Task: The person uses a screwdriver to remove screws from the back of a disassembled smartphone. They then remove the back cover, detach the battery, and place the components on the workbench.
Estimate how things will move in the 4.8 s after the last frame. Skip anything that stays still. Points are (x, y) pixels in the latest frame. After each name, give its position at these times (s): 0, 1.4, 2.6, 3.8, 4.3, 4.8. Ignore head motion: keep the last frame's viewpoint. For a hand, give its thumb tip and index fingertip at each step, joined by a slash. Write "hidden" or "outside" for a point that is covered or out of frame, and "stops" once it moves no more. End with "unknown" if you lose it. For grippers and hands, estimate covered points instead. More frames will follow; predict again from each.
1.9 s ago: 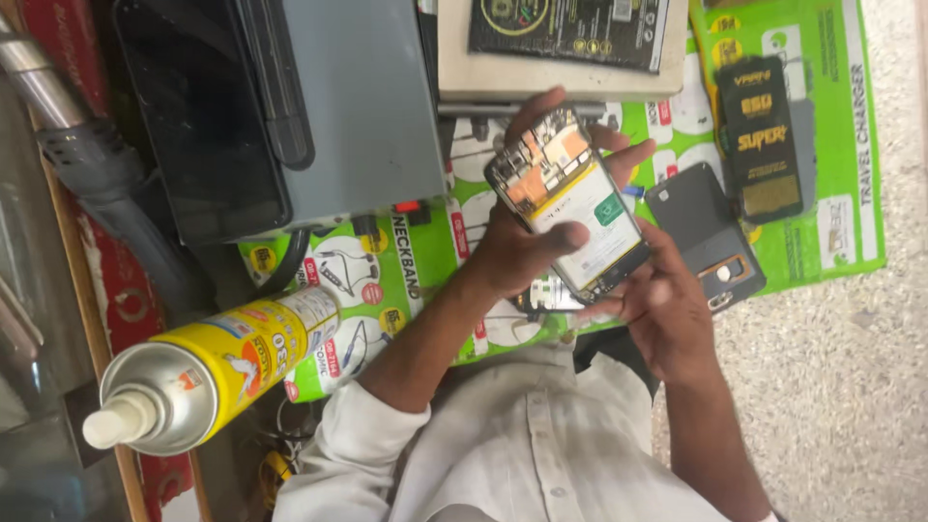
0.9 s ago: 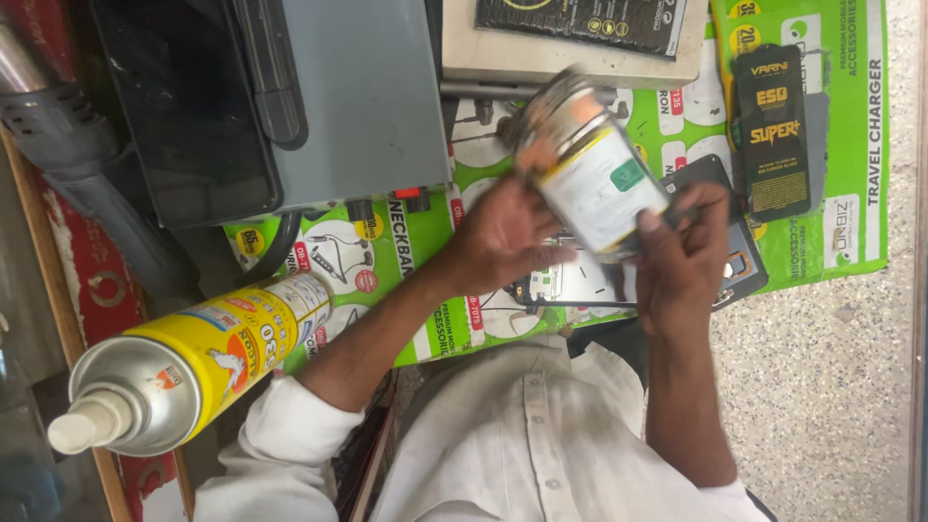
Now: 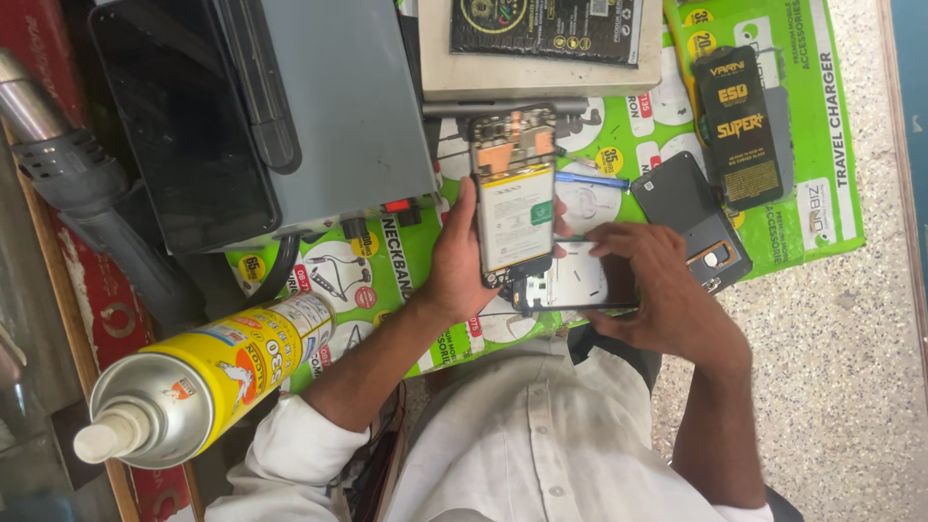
opened smartphone with exposed battery: (515, 196) (516, 239) (565, 372) (563, 382) (560, 389) (558, 388)
phone display with silver metal back: (580, 276) (420, 37) (356, 90) stops
blue pry tool: (594, 180) hidden (546, 171) (688, 121) (694, 127) (694, 127)
small green and black screwdriver: (541, 138) (541, 138) (541, 138) (541, 138) (541, 138) (572, 116)
black ESD Super+ screen protector: (740, 126) (740, 126) (740, 126) (753, 103) (770, 108) (770, 108)
left hand: (459, 177)/(548, 180) (508, 232)/(558, 230) (513, 398)/(583, 410) (521, 404)/(573, 410) (516, 410)/(569, 422) (513, 410)/(569, 421)
right hand: (591, 322)/(595, 247) (439, 106)/outside (518, 182)/(512, 138) (704, 156)/(713, 143) (475, 280)/(460, 208) (552, 213)/(557, 138)

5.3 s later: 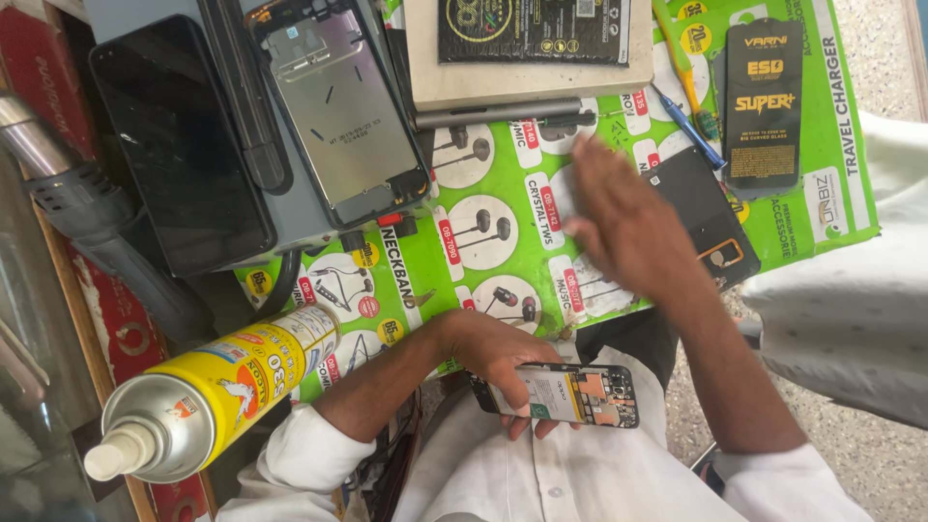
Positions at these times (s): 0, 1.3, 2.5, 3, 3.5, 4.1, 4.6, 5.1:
opened smartphone with exposed battery: (557, 393) (545, 248) (517, 238) (514, 235) (514, 239) (533, 232) stops
black printed screen packet: (534, 28) (534, 28) (534, 28) (534, 28) (534, 28) (534, 28) (524, 68) (541, 181)
left hand: (514, 414)/(567, 428) (543, 297)/(530, 190) (477, 295)/(480, 207) (476, 294)/(479, 211) (477, 296)/(478, 206) (480, 293)/(481, 208) (484, 303)/(484, 202) (516, 280)/(505, 149)
right hand: (558, 233)/(570, 158) (602, 240)/(597, 195) (503, 225)/(493, 212) (498, 221)/(489, 212) (493, 220)/(489, 210) (509, 182)/(496, 151) (556, 105)/(545, 77) (570, 196)/(548, 168)

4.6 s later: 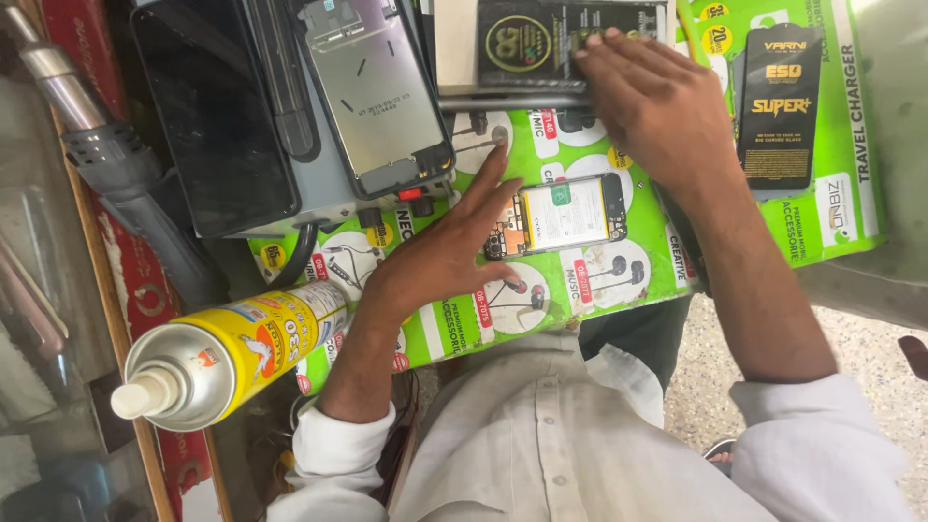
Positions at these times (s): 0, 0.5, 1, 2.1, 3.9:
black printed screen packet: (573, 46) (580, 157) (590, 287) (508, 184) (608, 398)
replacement screen with beige back and flex cable: hidden hidden hidden (717, 197) (902, 176)
left hand: (510, 282)/(518, 181) (554, 251)/(549, 125) (575, 281)/(582, 220) (552, 236)/(540, 149) (533, 457)/(651, 389)
right hand: (599, 87)/(592, 58) (606, 179)/(585, 151) (644, 220)/(651, 204) (730, 270)/(741, 283) outside/(927, 223)

